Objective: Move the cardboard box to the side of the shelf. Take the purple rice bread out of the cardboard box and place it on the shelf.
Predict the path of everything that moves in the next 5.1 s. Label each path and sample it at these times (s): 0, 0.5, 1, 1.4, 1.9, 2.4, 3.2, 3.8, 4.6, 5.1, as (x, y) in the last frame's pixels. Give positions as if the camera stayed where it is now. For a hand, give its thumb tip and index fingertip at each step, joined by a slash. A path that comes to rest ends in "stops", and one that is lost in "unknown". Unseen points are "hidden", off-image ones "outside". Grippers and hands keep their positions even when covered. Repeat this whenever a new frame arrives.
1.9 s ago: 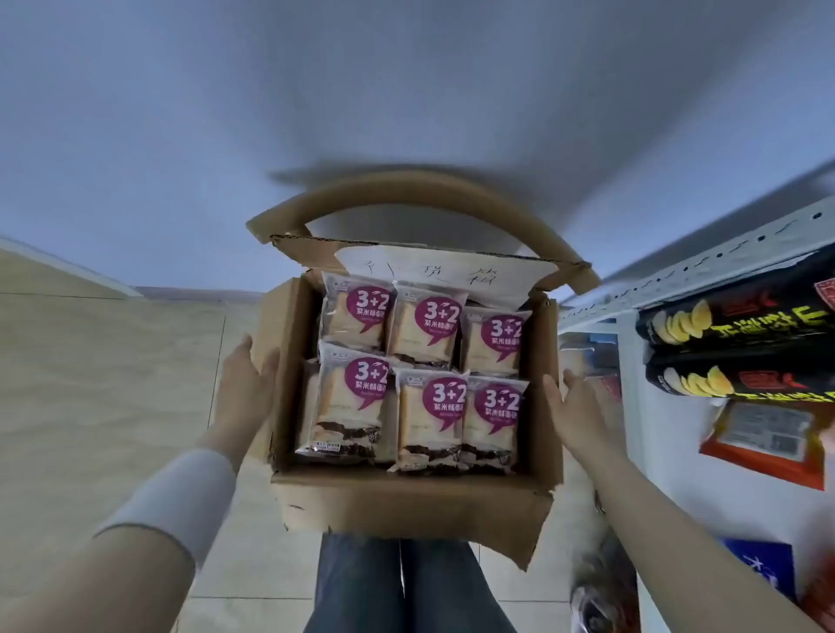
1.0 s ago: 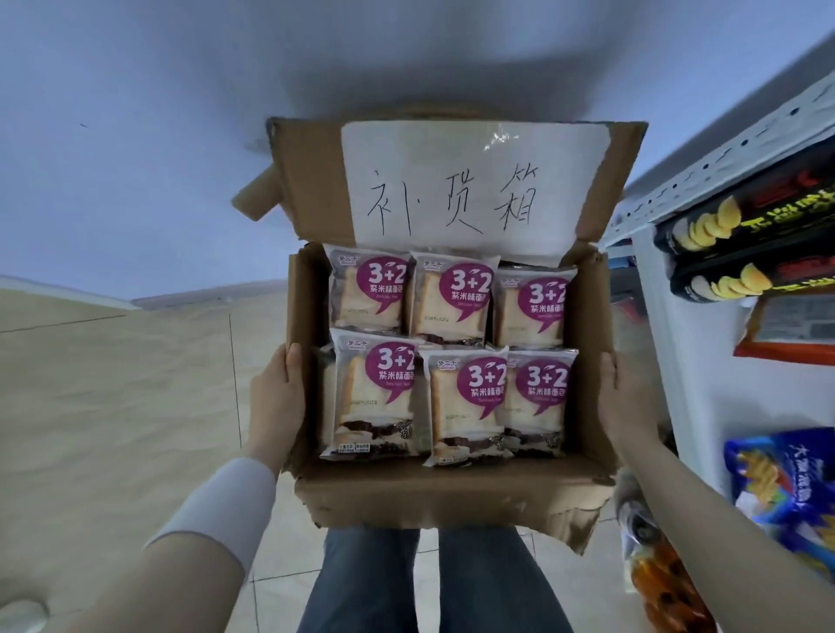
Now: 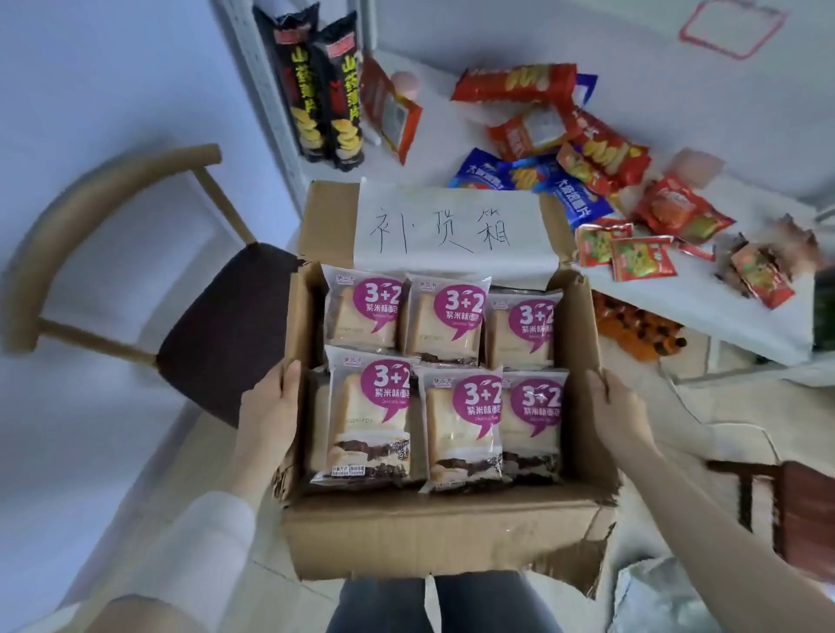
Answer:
cardboard box with handwritten label: (444, 395) (717, 496) outside outside outside outside outside stops
purple rice bread packet: (445, 318) (799, 444) outside outside outside outside outside outside outside outside
purple rice bread packet: (532, 424) (814, 609) outside outside outside outside outside outside outside outside
purple rice bread packet: (462, 428) (742, 548) outside outside outside outside stops
purple rice bread packet: (522, 329) outside outside outside outside outside outside stops
purple rice bread packet: (363, 309) (716, 371) outside outside outside outside outside stops
purple rice bread packet: (368, 418) (667, 463) outside outside outside outside outside stops
left hand: (293, 357)/(300, 358) (635, 362)/(609, 368) outside outside outside outside outside outside outside outside
right hand: (592, 370)/(585, 380) outside outside outside outside outside outside outside outside outside

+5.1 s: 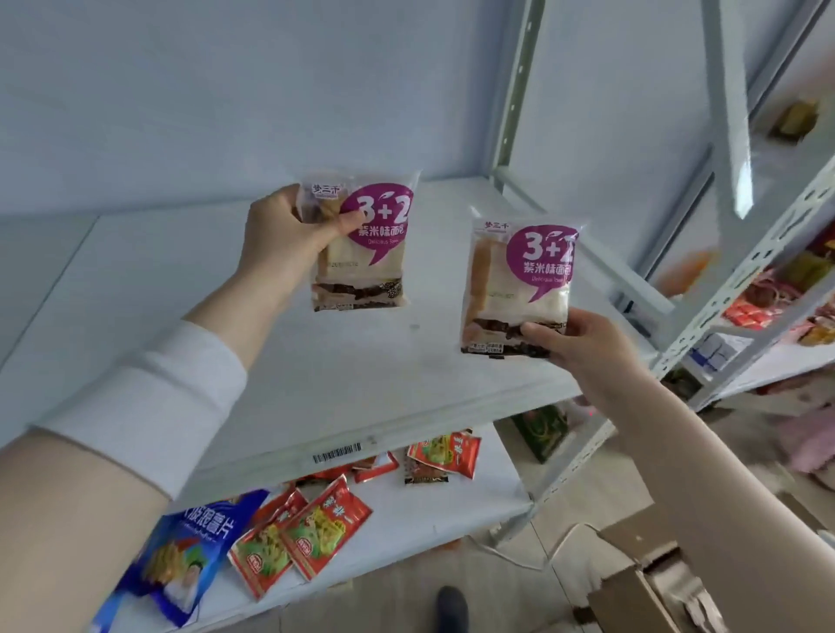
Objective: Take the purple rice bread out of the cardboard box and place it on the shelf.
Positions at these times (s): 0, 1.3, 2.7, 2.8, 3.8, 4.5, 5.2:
purple rice bread packet: (359, 241) (388, 145) hidden hidden hidden hidden (386, 128)
purple rice bread packet: (519, 287) (440, 140) hidden hidden hidden hidden (441, 123)
purple rice bread packet: outside outside outside outside outside (816, 615) (401, 252)
purple rice bread packet: outside outside outside outside outside outside (529, 260)
left hand: (372, 212)/(351, 203) (390, 134)/(359, 126) outside outside outside (832, 614)/(806, 558) (400, 223)/(378, 200)
right hand: (520, 325)/(523, 316) (441, 169)/(453, 158) outside outside outside outside (529, 299)/(540, 280)

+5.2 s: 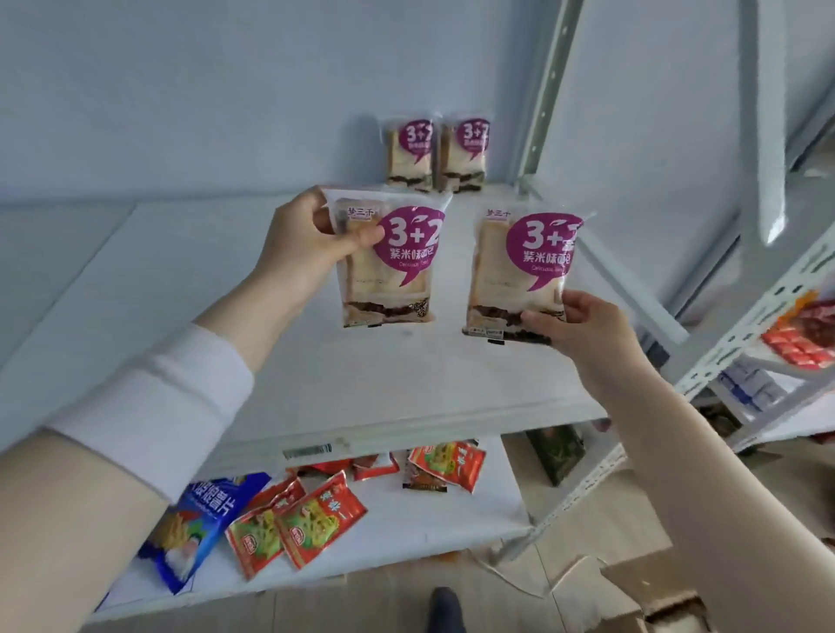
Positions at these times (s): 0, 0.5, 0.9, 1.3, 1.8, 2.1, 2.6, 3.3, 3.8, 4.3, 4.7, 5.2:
purple rice bread packet: (388, 258) (413, 172) (413, 167) (413, 164) (412, 150) stops
purple rice bread packet: (524, 275) (477, 170) (472, 163) (469, 159) (470, 148) stops
purple rice bread packet: (754, 628) (754, 628) (754, 628) (754, 628) (754, 628) (754, 628) (754, 628) (764, 632) outside outside (491, 315) (416, 184)
purple rice bread packet: outside outside outside outside outside outside outside outside outside outside (633, 424) (485, 190)
left hand: (387, 229)/(365, 204) (409, 158)/(400, 144) (408, 147)/(395, 141) (406, 146)/(368, 128) (449, 280)/(454, 248) (685, 475)/(693, 432) outside (753, 619)/(745, 589) (796, 628)/(791, 600) (820, 522)/(806, 513) (468, 290)/(462, 284) (404, 180)/(400, 170)
right hand: (519, 316)/(535, 297) (479, 197)/(485, 184) (470, 188)/(481, 178) (475, 189)/(500, 169) (531, 295)/(542, 251) (782, 536)/(791, 479) outside outside outside outside (620, 463)/(620, 446) (481, 211)/(489, 210)

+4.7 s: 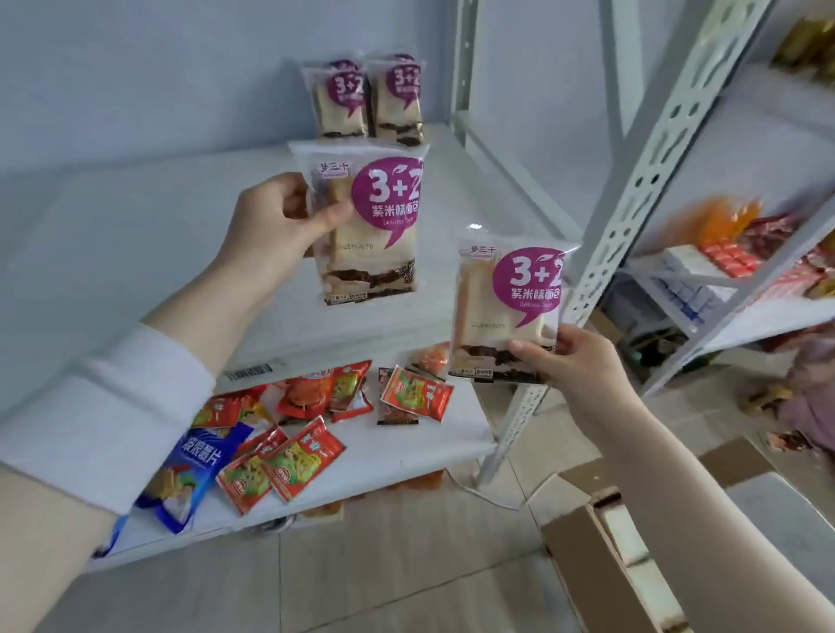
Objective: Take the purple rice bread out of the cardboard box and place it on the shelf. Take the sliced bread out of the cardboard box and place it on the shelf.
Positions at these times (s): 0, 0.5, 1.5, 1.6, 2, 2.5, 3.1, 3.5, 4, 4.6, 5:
purple rice bread packet: (364, 222) (336, 131) (335, 119) stops
purple rice bread packet: (509, 311) (411, 130) (398, 114) stops
sliced white bread in clear bag: (713, 545) (713, 545) (713, 545) (713, 545) (713, 545) (713, 545) (712, 572) (745, 565) (730, 536) (106, 336) (122, 172)
sliced white bread in clear bag: (752, 600) (752, 600) (752, 600) (752, 600) (752, 600) (752, 600) (751, 626) (761, 616) outside (344, 361) (251, 165)
left hand: (353, 207)/(344, 200) (325, 124)/(319, 113) (380, 196)/(382, 160) (416, 224)/(428, 191) (705, 487)/(719, 467) (749, 581)/(747, 555) (719, 565)/(704, 540) (735, 565)/(727, 547) (719, 514)/(710, 507) (98, 296)/(58, 300) (100, 152)/(80, 146)
right hand: (503, 347)/(509, 336) (407, 149)/(416, 148) (431, 201)/(452, 159) (466, 239)/(487, 193) (801, 590)/(826, 552) outside outside (750, 628)/outside outside (366, 397)/(388, 396) (267, 192)/(283, 193)

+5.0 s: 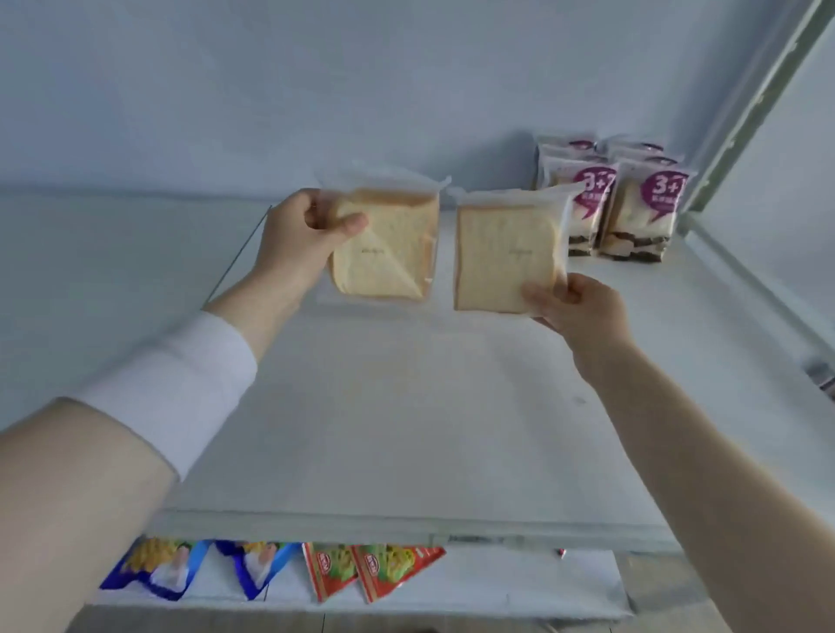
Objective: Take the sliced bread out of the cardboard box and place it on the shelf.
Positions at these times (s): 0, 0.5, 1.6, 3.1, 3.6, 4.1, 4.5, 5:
sliced white bread in clear bag: (382, 243) (397, 183) (406, 159) stops
sliced white bread in clear bag: (510, 256) (474, 192) (478, 166) stops
sliced white bread in clear bag: hidden hidden hidden outside outside outside outside (410, 289)
sliced white bread in clear bag: hidden hidden hidden outside outside outside outside (556, 333)
left hand: (367, 217)/(349, 207) (385, 162)/(374, 157) (416, 281)/(419, 250) outside outside outside outside (396, 254)/(381, 230)
right hand: (519, 290)/(529, 291) (479, 208)/(498, 205) (495, 297)/(509, 259) outside outside outside outside (559, 372)/(588, 362)

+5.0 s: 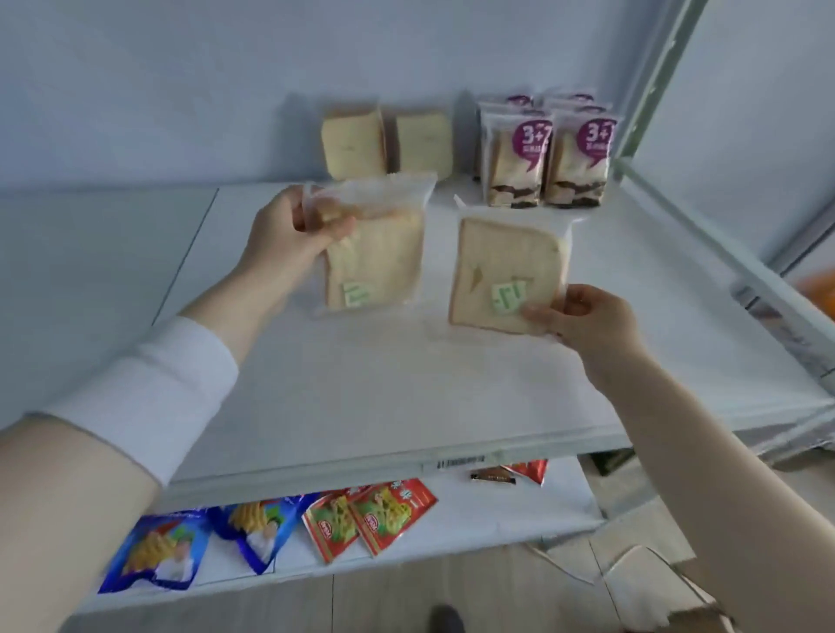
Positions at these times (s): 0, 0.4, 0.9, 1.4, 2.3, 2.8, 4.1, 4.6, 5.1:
sliced white bread in clear bag: (372, 251) (357, 164) (354, 150) stops
sliced white bread in clear bag: (509, 274) (431, 167) (426, 160) stops
sliced white bread in clear bag: outside outside outside outside outside outside outside outside (373, 283)
sliced white bread in clear bag: outside outside outside outside outside outside outside outside (539, 338)
left hand: (354, 220)/(337, 198) (339, 149)/(330, 141) (340, 131)/(315, 128) (371, 223)/(370, 191) outside outside outside outside (348, 257)/(333, 249)
right hand: (516, 311)/(540, 299) (434, 186)/(450, 181) (437, 173)/(460, 159) (440, 236)/(456, 189) outside outside outside outside (548, 376)/(553, 365)

